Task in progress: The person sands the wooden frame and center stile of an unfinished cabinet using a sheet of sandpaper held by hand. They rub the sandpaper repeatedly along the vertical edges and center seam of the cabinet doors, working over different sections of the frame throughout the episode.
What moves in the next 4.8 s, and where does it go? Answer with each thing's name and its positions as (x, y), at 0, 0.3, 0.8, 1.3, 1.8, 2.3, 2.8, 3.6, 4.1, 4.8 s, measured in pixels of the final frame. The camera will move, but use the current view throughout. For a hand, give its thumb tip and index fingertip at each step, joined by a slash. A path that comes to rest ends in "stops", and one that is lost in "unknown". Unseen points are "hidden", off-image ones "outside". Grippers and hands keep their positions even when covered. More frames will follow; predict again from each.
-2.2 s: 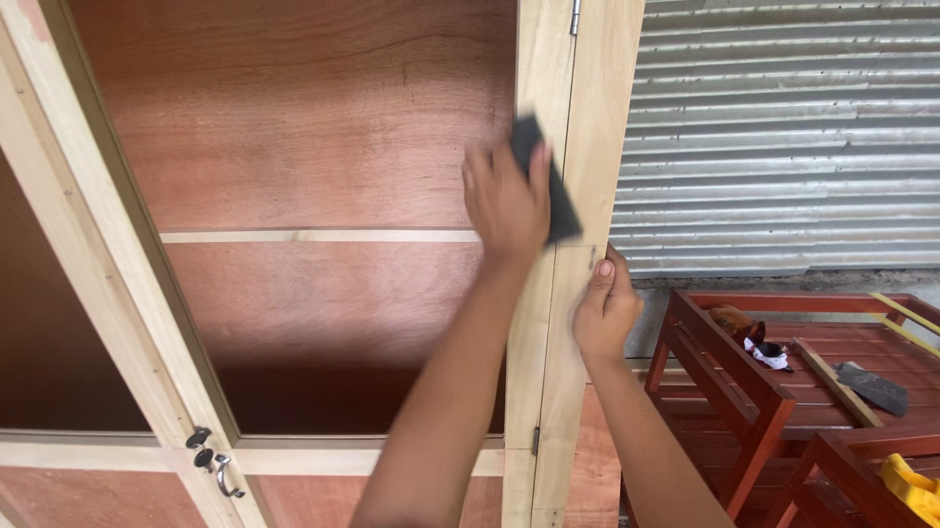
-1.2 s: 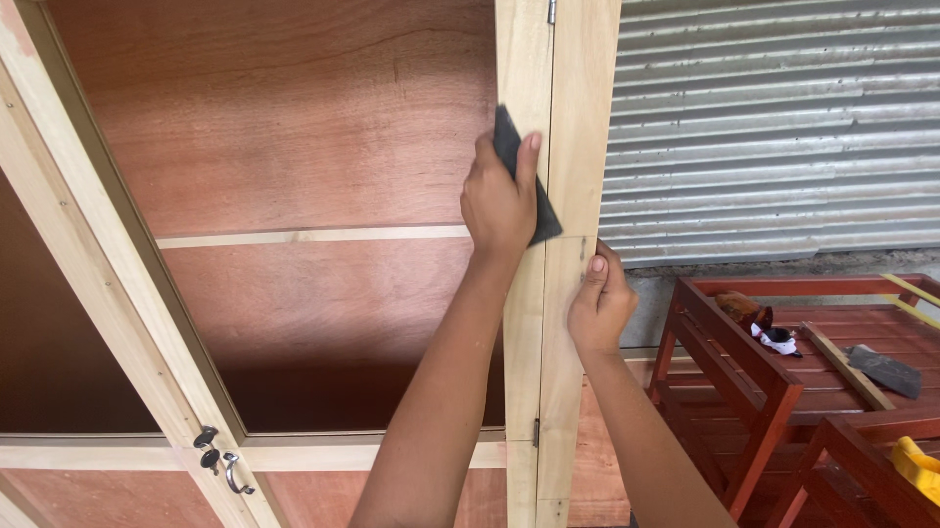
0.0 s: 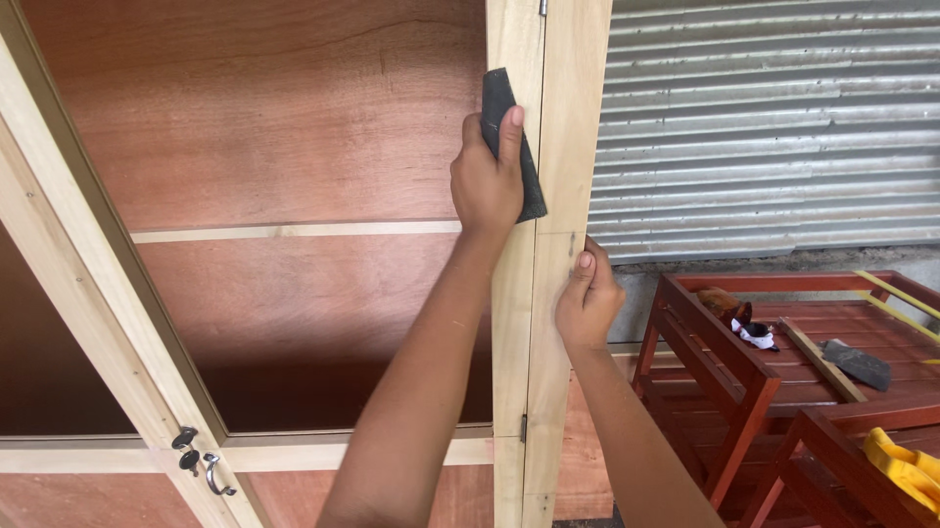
dark gray folded sandpaper: (511, 145) (509, 321) (528, 63) (519, 377) (535, 158) (518, 376) (522, 186) (523, 91) (517, 345) (508, 346)
left hand: (533, 45)/(502, 73) (520, 272)/(498, 271) outside (513, 335)/(506, 335) (559, 66)/(513, 73) (523, 339)/(504, 334) (541, 117)/(476, 98) outside (530, 314)/(486, 289) (516, 313)/(487, 291)
right hand: (585, 237)/(577, 220) (587, 242)/(580, 227) (592, 239)/(584, 220) (593, 246)/(586, 231) (593, 243)/(584, 228) (591, 248)/(581, 236) (592, 248)/(583, 236) (596, 245)/(579, 235) (595, 255)/(581, 247) (522, 352)/(541, 287)

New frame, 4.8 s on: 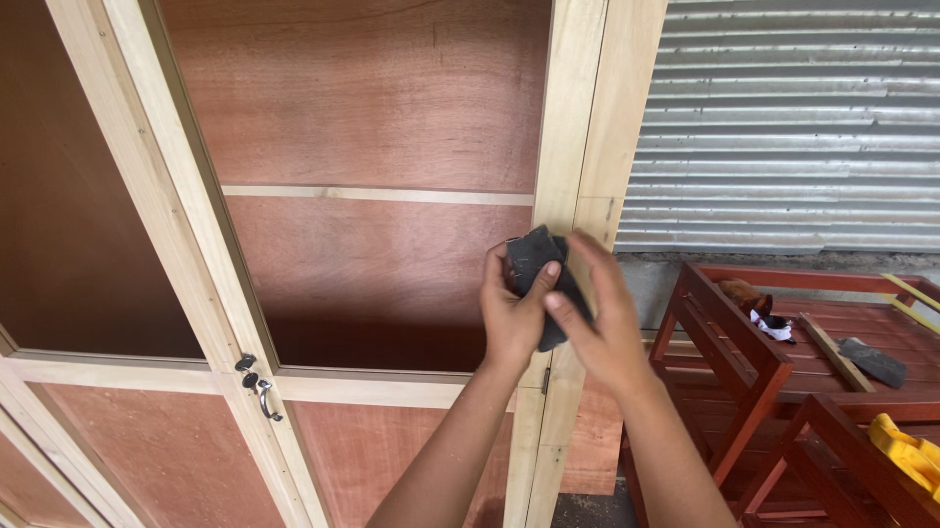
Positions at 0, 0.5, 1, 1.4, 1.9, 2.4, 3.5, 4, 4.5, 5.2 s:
dark gray folded sandpaper: (546, 286) (594, 277) (590, 223) (611, 96) (620, 95) (578, 283) (577, 313) (579, 173) (587, 55) (594, 191)
left hand: (557, 257)/(532, 238) (595, 245)/(540, 200) (541, 152)/(560, 174) (534, 164)/(550, 171) (534, 169)/(556, 177) (531, 163)/(541, 180) (538, 158)/(561, 168) (512, 142)/(560, 135) (518, 144)/(558, 148) (498, 147)/(560, 140)
right hand: (557, 293)/(578, 239) (590, 302)/(606, 295) (552, 248)/(578, 179) (544, 148)/(559, 82) (559, 156)/(575, 88) (537, 298)/(551, 243) (528, 309)/(545, 251) (517, 192)/(531, 119) (502, 101)/(512, 1) (524, 192)/(550, 109)

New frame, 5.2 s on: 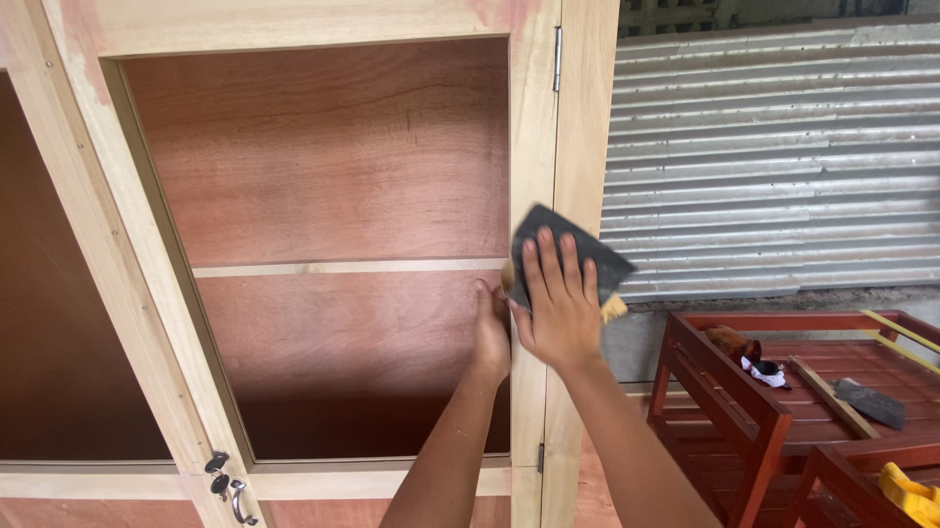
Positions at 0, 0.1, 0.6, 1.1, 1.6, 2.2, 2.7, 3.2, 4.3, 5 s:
dark gray folded sandpaper: (567, 265) (573, 287) (570, 243) (583, 220) (562, 383) (581, 196) (577, 346) (600, 364) (664, 407) (616, 419)
left hand: (467, 231)/(529, 218) (467, 220)/(528, 223) (500, 210)/(540, 198) (509, 209)/(545, 204) (511, 212)/(550, 224) (507, 213)/(542, 218) (506, 344)/(513, 340) (584, 367)/(542, 378) (621, 389)/(605, 374) (597, 336)/(594, 343)
right hand: (499, 269)/(516, 191) (508, 287)/(516, 217) (507, 270)/(519, 219) (514, 232)/(524, 166) (506, 370)/(513, 327) (506, 206)/(530, 138) (556, 374)/(532, 321) (602, 372)/(577, 318) (676, 397)/(669, 370) (624, 393)/(623, 392)

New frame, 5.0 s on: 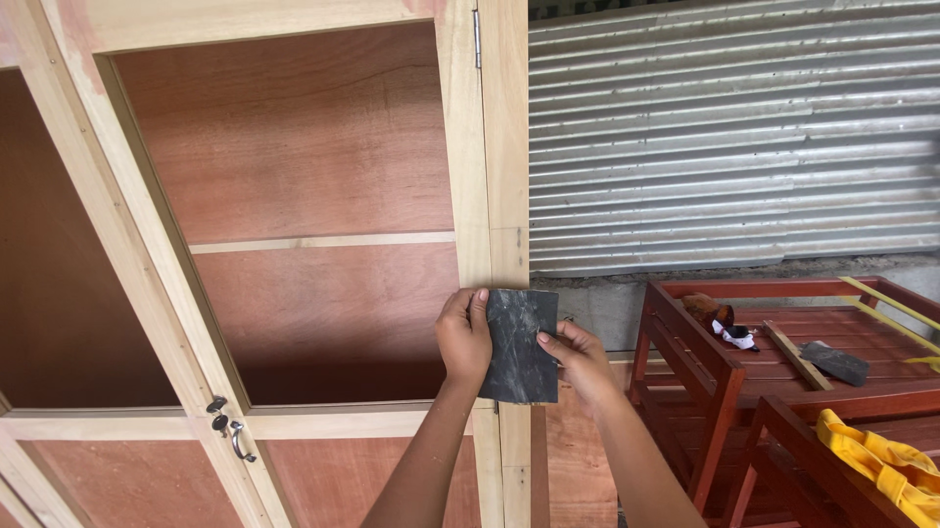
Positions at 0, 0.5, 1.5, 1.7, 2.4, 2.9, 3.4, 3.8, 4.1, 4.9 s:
dark gray folded sandpaper: (515, 345) (485, 261) (476, 220) (480, 271) (480, 334) (482, 280) (468, 146) (476, 182) (484, 263) (474, 205)
left hand: (486, 271)/(488, 279) (497, 229)/(462, 186) (472, 198)/(413, 176) (476, 256)/(428, 236) (480, 324)/(428, 294) (474, 256)/(421, 223) (455, 80)/(398, 43) (463, 150)/(417, 128) (470, 246)/(438, 226) (467, 154)/(407, 118)
right hand: (534, 329)/(535, 328) (505, 236)/(517, 227) (486, 203)/(525, 183) (488, 256)/(529, 232) (497, 315)/(544, 287) (495, 239)/(536, 213) (469, 89)/(512, 80) (475, 142)/(523, 118) (489, 245)/(525, 220) (478, 168)/(524, 144)

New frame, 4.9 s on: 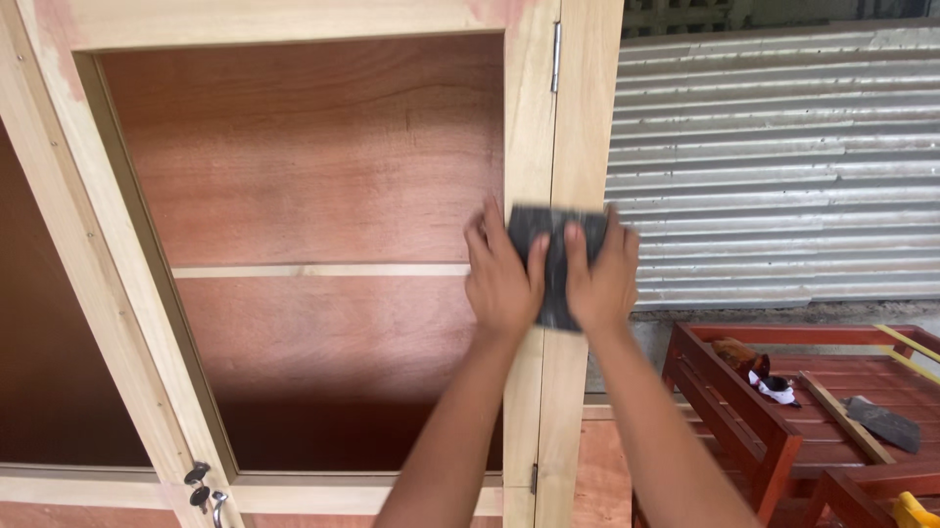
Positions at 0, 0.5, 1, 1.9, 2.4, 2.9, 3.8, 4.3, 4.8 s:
dark gray folded sandpaper: (555, 265) (551, 267) (544, 369) (554, 212) (538, 392) (556, 210) (545, 409) (511, 435) (246, 470)
left hand: (561, 201)/(478, 149) (542, 227)/(476, 197) (533, 348)/(481, 315) (550, 119)/(463, 57) (526, 360)/(482, 330) (540, 118)/(467, 62) (534, 375)/(486, 337) (494, 401)/(476, 411) (214, 442)/(187, 450)
right hand: (560, 216)/(615, 187) (555, 216)/(632, 182) (549, 355)/(606, 319) (538, 159)/(660, 97) (537, 350)/(597, 315) (526, 123)/(677, 38) (537, 373)/(613, 336) (519, 410)/(585, 383) (286, 442)/(290, 422)

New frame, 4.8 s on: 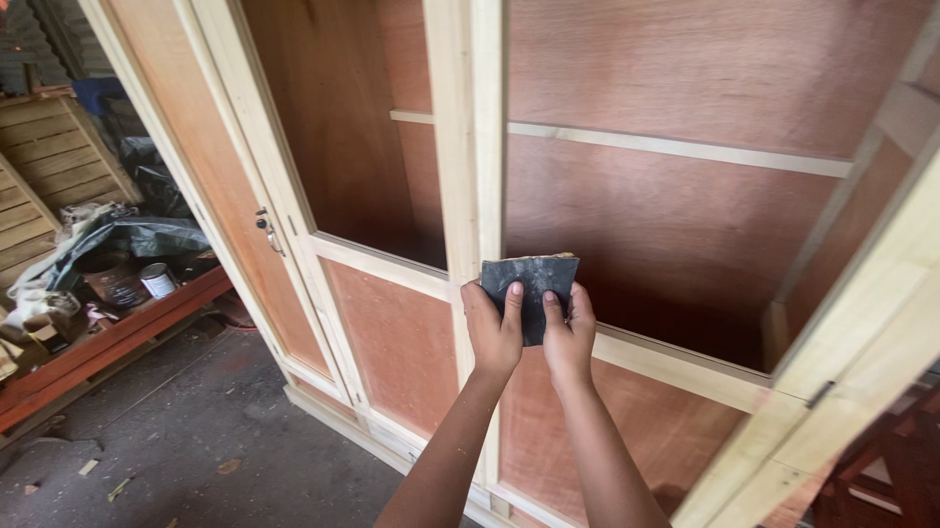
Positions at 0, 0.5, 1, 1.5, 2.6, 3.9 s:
dark gray folded sandpaper: (529, 299) (456, 221) (450, 163) (432, 111) (419, 69) (447, 241)
left hand: (522, 268)/(494, 269) (467, 218)/(424, 191) (480, 136)/(418, 107) (441, 64)/(455, 77) outside/(419, 4) (461, 210)/(456, 197)
right hand: (556, 288)/(559, 273) (484, 236)/(477, 231) (529, 164)/(537, 152) (497, 141)/(503, 156) (495, 145)/(503, 156) (507, 155)/(515, 165)

